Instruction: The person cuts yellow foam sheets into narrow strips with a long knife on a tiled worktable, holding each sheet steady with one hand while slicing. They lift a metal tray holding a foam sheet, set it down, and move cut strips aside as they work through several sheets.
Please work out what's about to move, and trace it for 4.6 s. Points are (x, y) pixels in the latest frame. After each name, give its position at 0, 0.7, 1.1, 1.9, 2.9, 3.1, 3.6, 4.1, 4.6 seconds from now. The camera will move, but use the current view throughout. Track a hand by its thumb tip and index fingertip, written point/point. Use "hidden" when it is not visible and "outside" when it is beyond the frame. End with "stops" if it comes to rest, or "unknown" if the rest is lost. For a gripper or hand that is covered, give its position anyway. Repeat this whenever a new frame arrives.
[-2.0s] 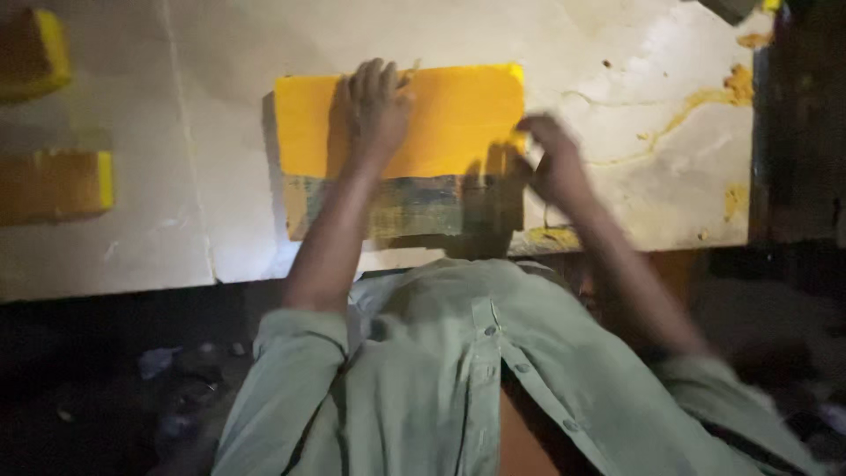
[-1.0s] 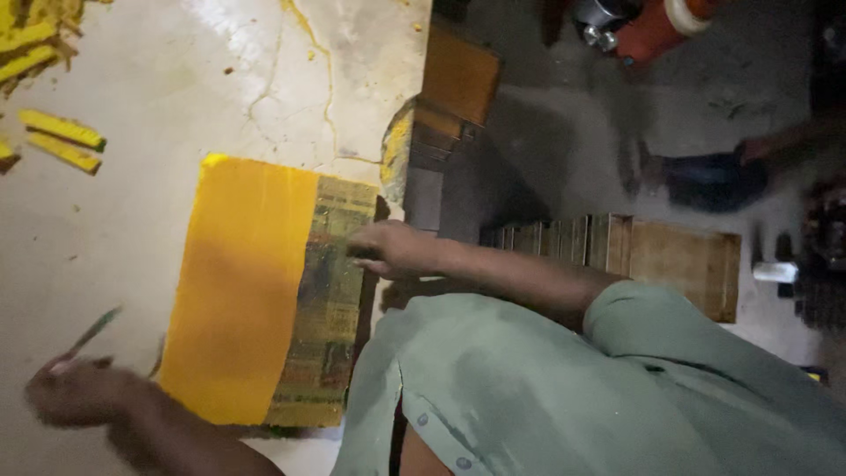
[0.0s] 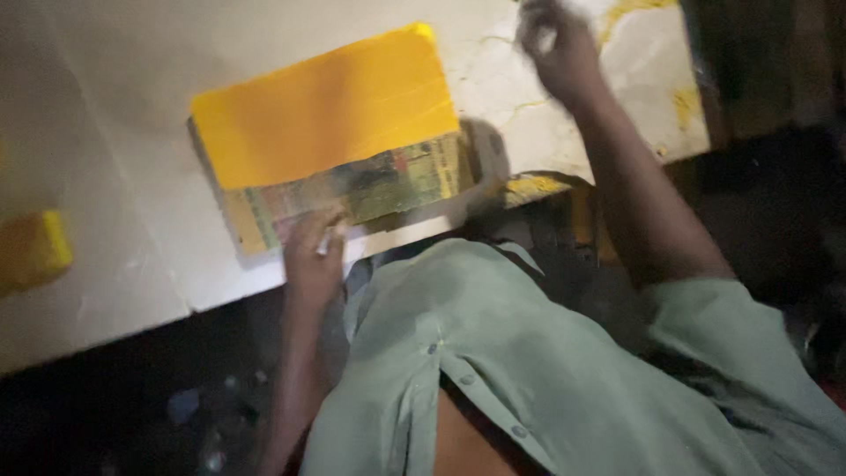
large yellow foam sheet: (330, 132) (330, 132) (330, 132) (330, 132) (348, 131) (358, 135) (336, 78) (306, 106) (306, 106)
printed newspaper liner: (354, 192) (334, 207) (263, 246) (334, 238) outside stops
left hand: (340, 233)/(340, 214) (332, 263)/(333, 240) (297, 268)/(305, 250) (196, 271)/(176, 244) (190, 267)/(199, 241) (203, 261)/(226, 225) (252, 183)/(307, 133) (306, 192)/(262, 192) (346, 189)/(325, 159)

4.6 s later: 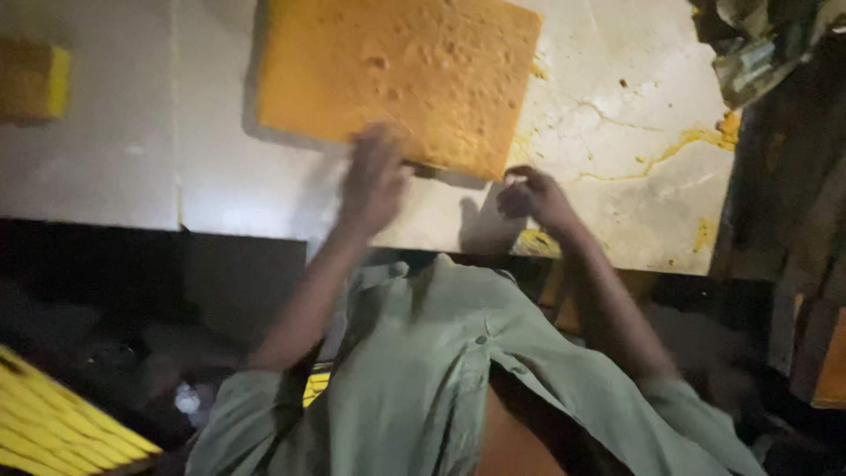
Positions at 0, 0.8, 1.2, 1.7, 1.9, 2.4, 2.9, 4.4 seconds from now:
large yellow foam sheet: (397, 77) (410, 108) (396, 144) (395, 135) (412, 141) stops
long knife: hidden hidden hidden (730, 203) (681, 206) (426, 92) (423, 88) (408, 200)
left hand: (402, 176)/(401, 140) (313, 6)/outside (309, 121)/(294, 70) (315, 232)/(277, 173) (305, 230)/(267, 162) (314, 212)/(284, 138) (330, 220)/(314, 144) unknown
right hand: (516, 184)/(508, 179) outside (609, 121)/(639, 89) (709, 242)/(740, 220) (641, 241)/(674, 229) (412, 164)/(429, 143) (403, 158)/(422, 143) (401, 256)/(420, 221)

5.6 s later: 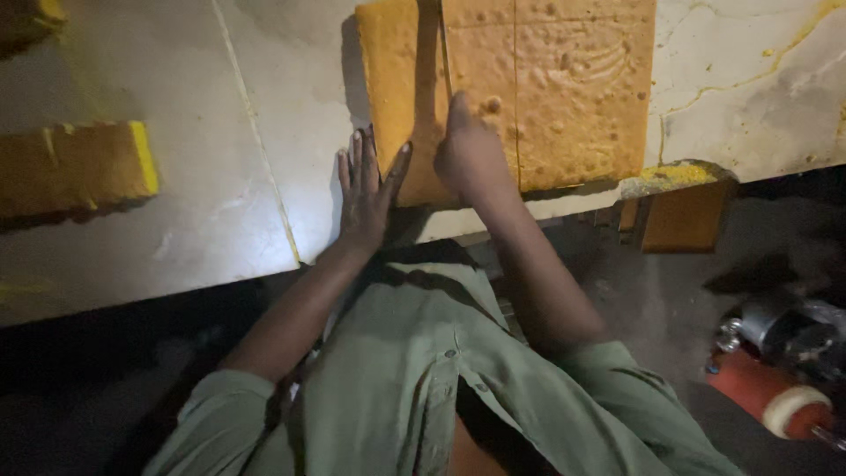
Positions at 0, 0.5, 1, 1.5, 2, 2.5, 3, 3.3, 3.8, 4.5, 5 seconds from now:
large yellow foam sheet: (509, 93) (509, 93) (509, 93) (509, 93) (509, 93) (509, 93) (509, 93) (509, 93) (497, 66) (765, 2) (765, 2)
long knife: (446, 56) (441, 66) (454, 187) (572, 43) (578, 18) (588, 26) (563, 162) (560, 174) (627, 215) (587, 186) outside
left hand: (424, 202)/(406, 143) (418, 176)/(410, 121) (431, 194)/(406, 124) (420, 197)/(396, 133) (521, 191)/(538, 124) (558, 170)/(575, 106) (566, 183)/(593, 109) (532, 179)/(542, 120) (427, 130)/(389, 82) (504, 90)/(478, 53) (320, 171)/(285, 160)
right hand: (449, 138)/(460, 101) (449, 155)/(454, 123) (460, 240)/(466, 211) (562, 132)/(579, 99) (561, 113)/(584, 80) (565, 125)/(587, 88) (562, 228)/(571, 204) (553, 227)/(568, 198) (590, 282)/(602, 272) (661, 198)/(653, 179) outside

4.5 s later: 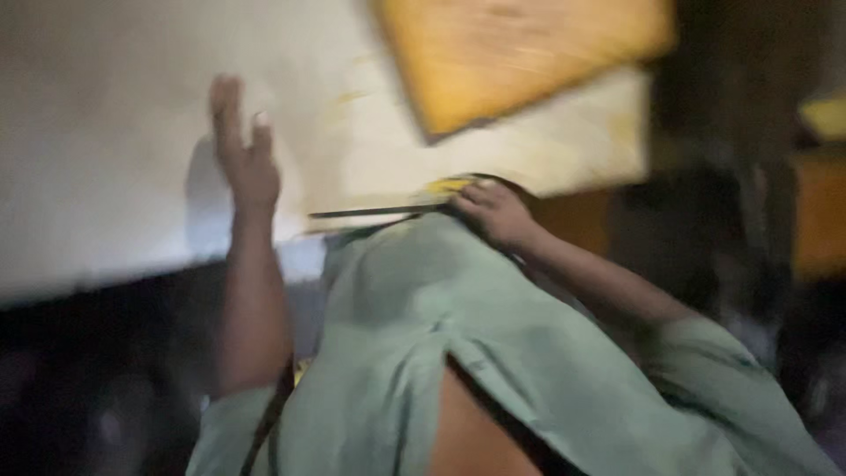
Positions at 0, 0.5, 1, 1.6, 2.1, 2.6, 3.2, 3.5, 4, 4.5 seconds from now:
long knife: (383, 210) (166, 2) (576, 58) (350, 78) (347, 167) (319, 139) (387, 175) (411, 205) (316, 145) (252, 59)
narrow yellow foam block: hidden hidden hidden (262, 162) (220, 185) (217, 195) (218, 189) (218, 189) (202, 111) (199, 97)
thin yellow foam offcut: hidden hidden hidden hidden hidden hidden (334, 154) (317, 133) hidden hidden
left hand: (262, 122)/(236, 88) (123, 199)/(82, 189) outside (206, 153)/(168, 111) (325, 166)/(305, 119) (319, 167)/(296, 118) (330, 203)/(336, 175) (308, 187)/(324, 158) (213, 93)/(173, 34) (239, 166)/(239, 130)
right hand: (454, 220)/(447, 202) (268, 32)/(265, 31) (499, 144)/(512, 144) (373, 168)/(368, 151) (367, 255)/(376, 225) (341, 225)/(352, 204) (379, 265)/(387, 254) (406, 279)/(417, 265) (328, 235)/(338, 217) (263, 131)/(266, 88)

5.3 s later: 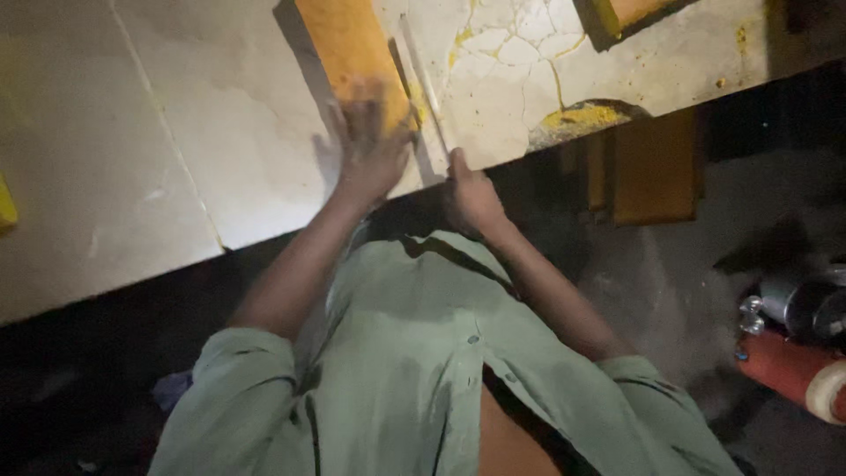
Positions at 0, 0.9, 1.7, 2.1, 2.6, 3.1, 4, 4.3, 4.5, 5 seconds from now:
long knife: (426, 86) outside (463, 129) (447, 78) (450, 84) (463, 137) (429, 71) (466, 156) (439, 94) (445, 136)
narrow yellow foam block: (354, 59) outside (385, 139) (376, 144) (380, 142) stops
left hand: (407, 140)/(407, 103) outside (450, 134)/(433, 79) (451, 114)/(433, 67) (451, 119)/(431, 73) (451, 122)/(428, 74) (435, 121)/(418, 75) (437, 128)/(415, 81) (435, 120)/(412, 75) (434, 128)/(409, 80)
right hand: (452, 181)/(454, 155) outside (498, 207)/(499, 190) (473, 175)/(481, 134) (473, 178)/(481, 145) (498, 236)/(499, 190) (455, 177)/(466, 134) (499, 255)/(503, 213) (467, 191)/(472, 150) (477, 229)/(480, 183)

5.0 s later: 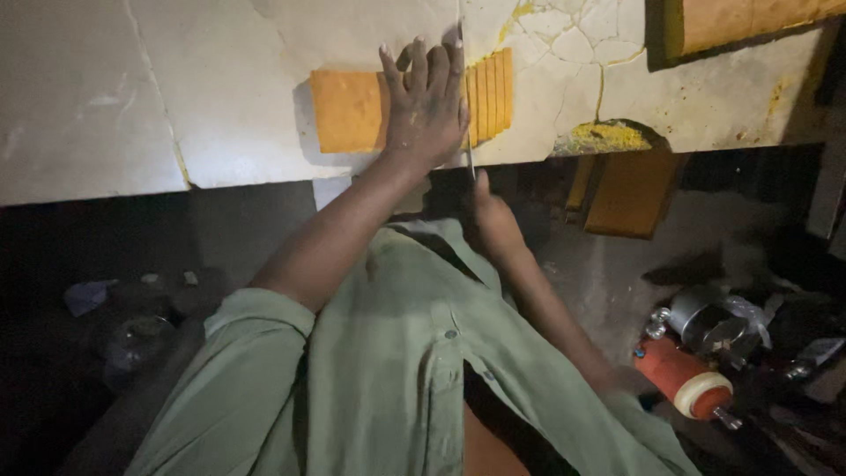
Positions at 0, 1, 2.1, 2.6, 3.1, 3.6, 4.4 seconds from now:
long knife: (467, 112) (460, 100) (439, 42) (442, 59) (441, 110) (449, 145) (427, 88)
left hand: (461, 105)/(450, 44) (451, 99)/(440, 40) (440, 94)/(426, 38) (435, 95)/(421, 39) (431, 99)/(416, 42) (425, 101)/(412, 43) (417, 96)/(400, 39)
right hand: (475, 218)/(489, 173) (458, 204)/(475, 168) (440, 166)/(460, 113) (443, 171)/(462, 128) (450, 208)/(467, 182) (456, 231)/(461, 218) (439, 192)/(453, 160)

